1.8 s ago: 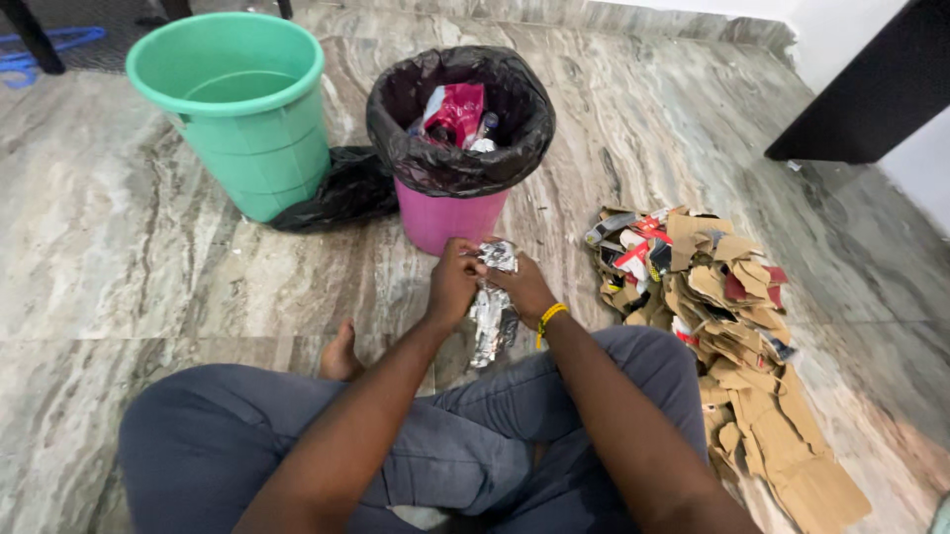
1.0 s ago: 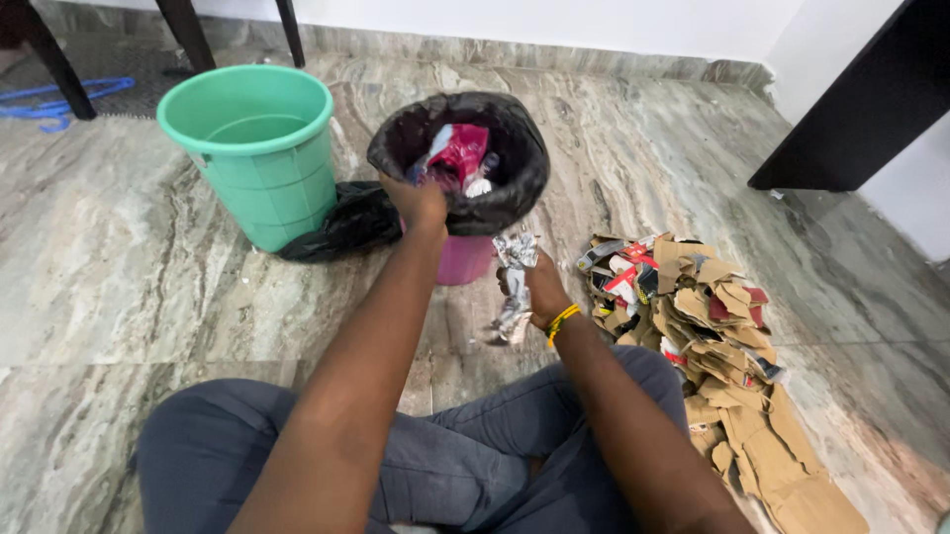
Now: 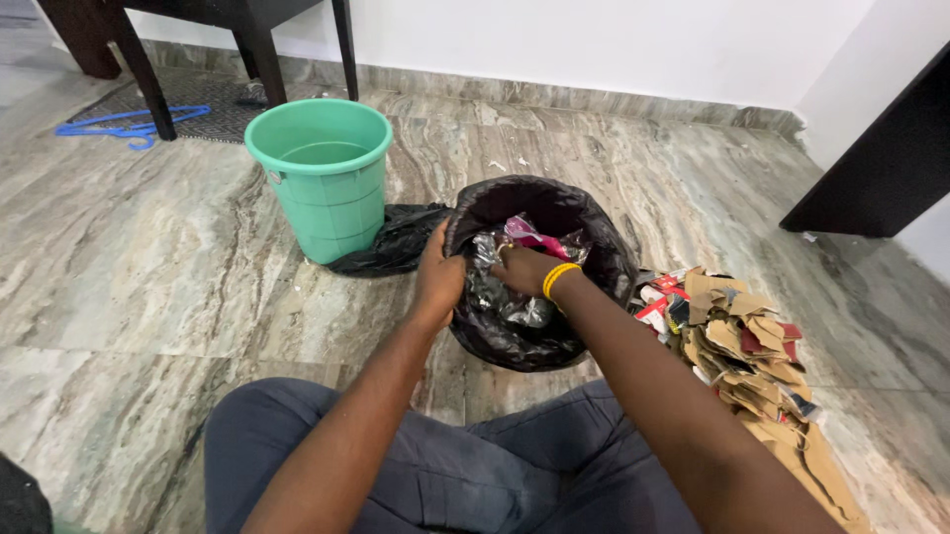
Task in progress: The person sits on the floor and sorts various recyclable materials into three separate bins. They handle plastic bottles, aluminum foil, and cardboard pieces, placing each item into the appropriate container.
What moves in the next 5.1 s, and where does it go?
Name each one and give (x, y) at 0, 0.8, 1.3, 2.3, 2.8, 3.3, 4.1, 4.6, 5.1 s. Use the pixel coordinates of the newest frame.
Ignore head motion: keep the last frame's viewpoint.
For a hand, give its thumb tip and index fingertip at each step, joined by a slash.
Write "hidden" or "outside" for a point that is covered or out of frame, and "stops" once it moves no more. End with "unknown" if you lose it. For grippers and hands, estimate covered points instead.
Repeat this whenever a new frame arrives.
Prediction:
crumpled aluminum foil: (497, 282) (504, 283) (494, 260) (240, 255) (146, 326) (110, 334) stops
pink bin with black liner: (537, 273) (560, 293) (525, 268) (262, 254) (157, 327) (133, 348) stops
blue plastic scrap: hidden hidden hidden (464, 260) (464, 260) (464, 260) (520, 278) (571, 332) (548, 305)
left hand: (463, 260)/(460, 216) (490, 268)/(493, 223) (450, 254)/(454, 214) (156, 293)/(111, 235) (36, 381)/outside outside (430, 354)/(444, 331) (498, 399)/(494, 364) (488, 331)/(480, 288)
right hand: (493, 275)/(505, 260) (495, 311)/(504, 271) (563, 239)/(591, 216) (361, 225)/(349, 216) (246, 266)/(226, 251) (409, 269)/(403, 259) (535, 267)/(528, 253) (588, 309)/(585, 304) (561, 273)/(549, 273)

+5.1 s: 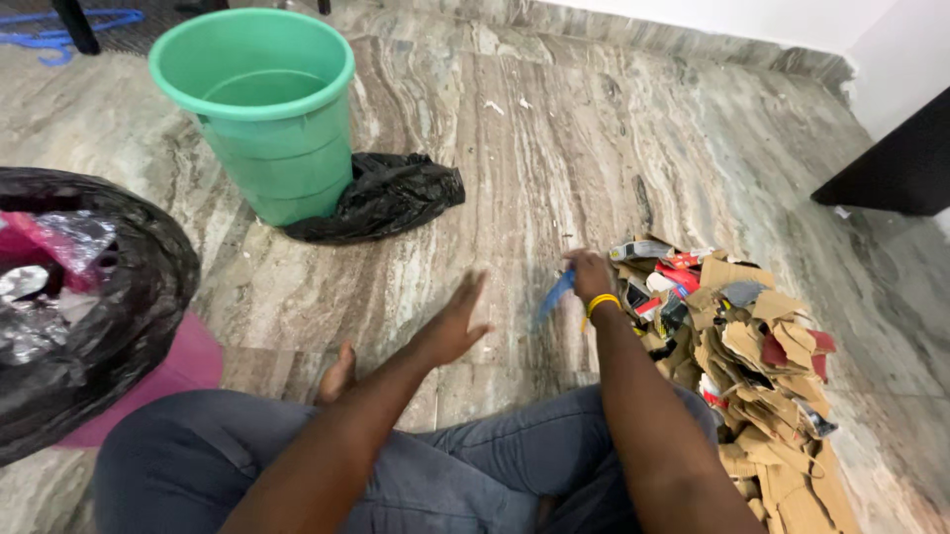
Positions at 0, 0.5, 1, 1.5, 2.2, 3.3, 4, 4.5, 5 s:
pink bin with black liner: (92, 316) (92, 316) (92, 316) (91, 296) (103, 309) (127, 334) stops
blue plastic scrap: (558, 292) (376, 234) (148, 254) outside hidden (18, 362) stops
small white paper scrap: (494, 107) (494, 107) (494, 107) (494, 107) (494, 107) (494, 107) (494, 107) (501, 183) (506, 247)
left hand: (487, 325)/(481, 273) (360, 222)/(358, 211) (110, 299)/(88, 268) (50, 418)/(42, 408) (44, 458)/(44, 421) (481, 306)/(493, 250) (468, 218)/(514, 140) (490, 206)/(498, 187) (502, 262)/(501, 257)
right hand: (577, 255)/(563, 253) (377, 221)/(377, 192) (171, 233)/(186, 194) (15, 354)/(1, 319) (88, 370)/(91, 361) (562, 324)/(537, 266) (559, 207)/(546, 121) (554, 194)/(550, 186) (542, 241)/(531, 229)

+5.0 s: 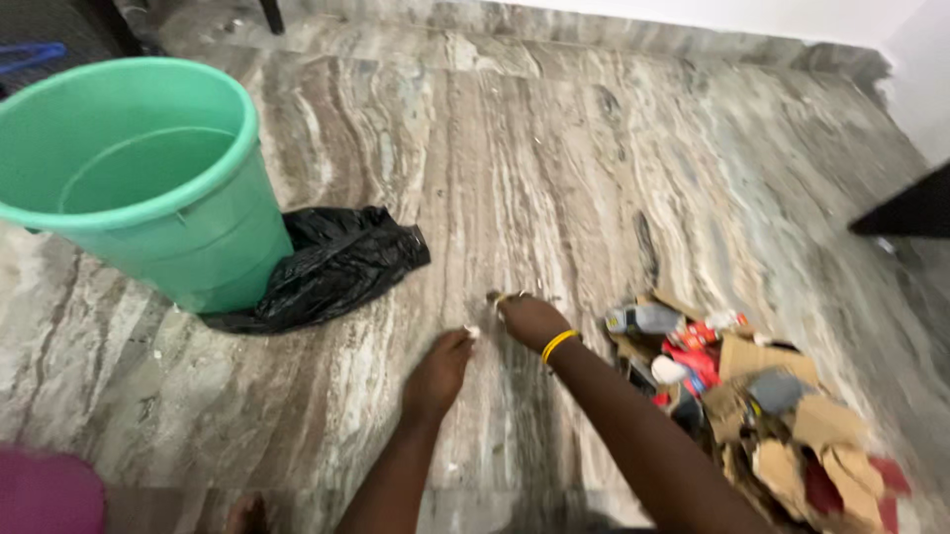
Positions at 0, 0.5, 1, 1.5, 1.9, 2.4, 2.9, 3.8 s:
small white paper scrap: (471, 332) (464, 341) (456, 330) (459, 327) (464, 339) (479, 454) (476, 402) hidden
left hand: (468, 346)/(468, 335) (467, 351)/(464, 347) (460, 343)/(465, 334) (470, 344)/(461, 333) (470, 345)/(466, 333) (472, 456)/(477, 433) (493, 402)/(489, 400) (173, 488)/(171, 448)
right hand: (516, 310)/(503, 294) (541, 289)/(537, 288) (440, 186)/(437, 184) (482, 277)/(489, 270) (586, 331)/(589, 330) (561, 361)/(559, 358) (537, 373)/(530, 360) (255, 397)/(243, 375)

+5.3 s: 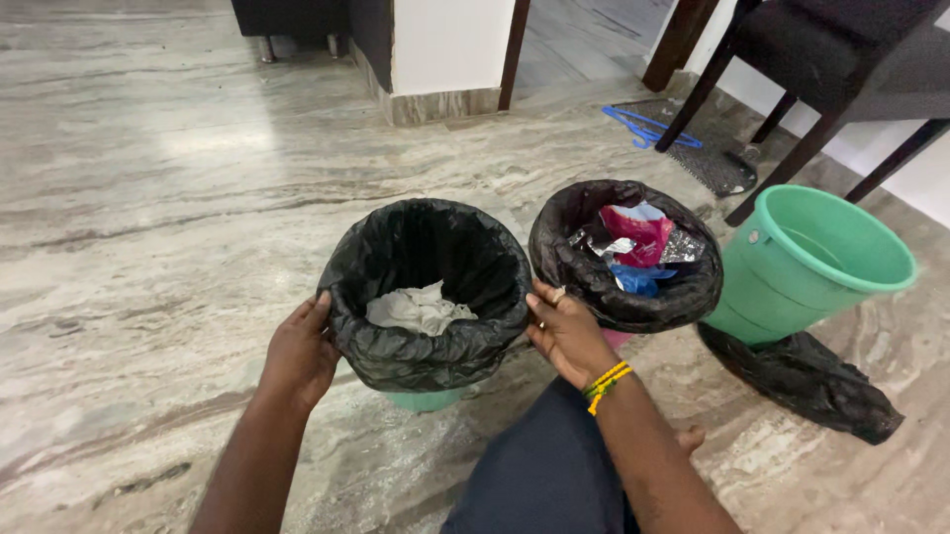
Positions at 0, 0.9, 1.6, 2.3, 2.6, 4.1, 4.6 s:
pink bin with black liner: (625, 261) (615, 256) (724, 308) (748, 292) stops
green plastic bin: (802, 264) (802, 264) (802, 264) (802, 264) (802, 264) outside outside
black garbage bag: (809, 383) (809, 383) (809, 383) (809, 383) (809, 383) outside outside
green lined bin with white paper: (426, 301) (455, 321) (552, 287) (577, 282) stops
left hand: (324, 294)/(338, 288) (382, 324)/(380, 309) (510, 287)/(509, 274) (733, 320)/(731, 257) outside (943, 433)/outside outside
right hand: (530, 297)/(519, 281) (631, 315)/(636, 284) (768, 370)/(755, 349) (916, 357)/(941, 341) (912, 324)/(929, 280) outside outside

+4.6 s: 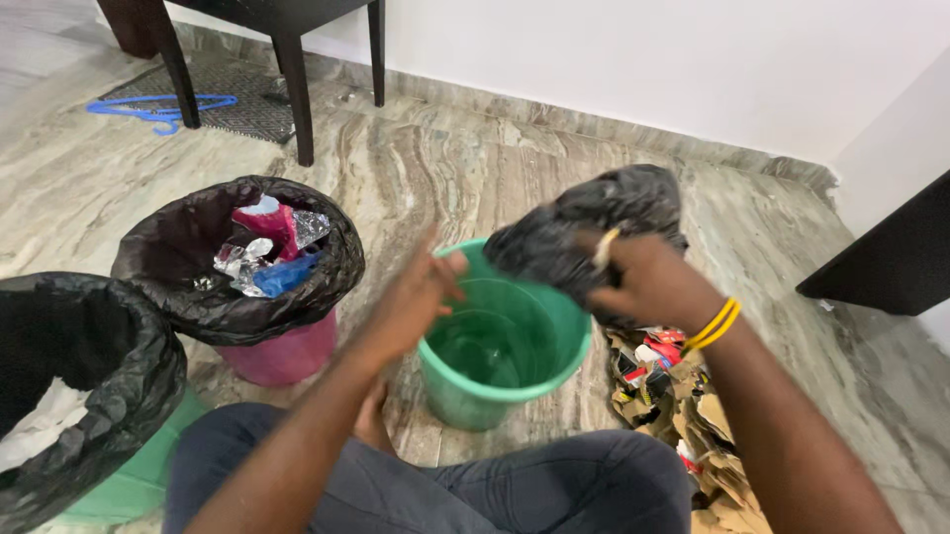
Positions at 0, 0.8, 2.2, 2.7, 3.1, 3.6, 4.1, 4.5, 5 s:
black garbage bag: (586, 237) (511, 263) (539, 284) (506, 274) (507, 277) (509, 297) (505, 311) (509, 322) (505, 318)
left hand: (456, 278)/(448, 244) (471, 250)/(491, 261) (413, 255)/(451, 227) (420, 248)/(439, 238) (437, 232)/(439, 237) (415, 308)/(424, 273) (407, 353)/(414, 310) (425, 369)/(411, 324) (433, 318)/(418, 307)
right hand: (592, 297)/(575, 235) (566, 289)/(644, 210) (610, 288)/(600, 237) (572, 235)/(568, 244) (595, 253)/(588, 239) (603, 332)/(584, 289) (610, 337)/(594, 314) (615, 343)/(595, 337) (585, 328)/(580, 312)

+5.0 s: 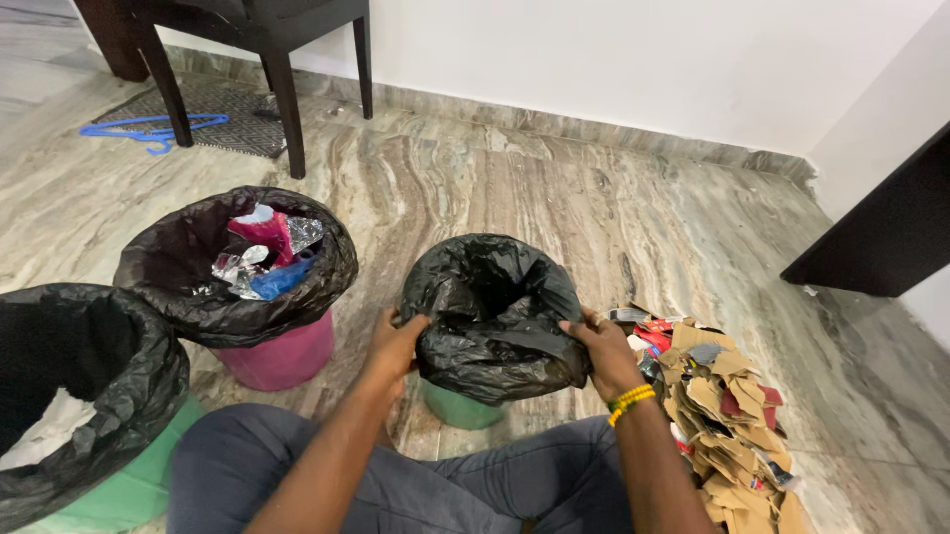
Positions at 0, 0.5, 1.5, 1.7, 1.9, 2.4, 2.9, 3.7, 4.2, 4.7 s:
green plastic bin: (484, 341) (485, 333) (485, 354) (488, 352) (503, 347) (521, 383) (501, 389) (495, 390) (497, 398) (489, 406)
black garbage bag: (494, 317) (486, 326) (487, 343) (490, 339) (504, 333) (535, 381) (523, 390) (526, 402) (531, 411) (528, 419)
left hand: (424, 318)/(410, 310) (416, 352)/(410, 327) (422, 384)/(414, 360) (416, 359)/(411, 349) (423, 344)/(419, 339) (463, 378)/(464, 358) (442, 364)/(441, 360) (446, 361)/(445, 370) (451, 368)/(449, 374) (449, 371)/(445, 376)
right hand: (569, 322)/(565, 308) (577, 356)/(567, 320) (553, 375)/(552, 359) (559, 366)/(547, 357) (573, 366)/(560, 361) (474, 368)/(479, 340) (472, 360)/(472, 347) (475, 367)/(489, 364) (475, 372)/(483, 365) (483, 327)/(486, 317)

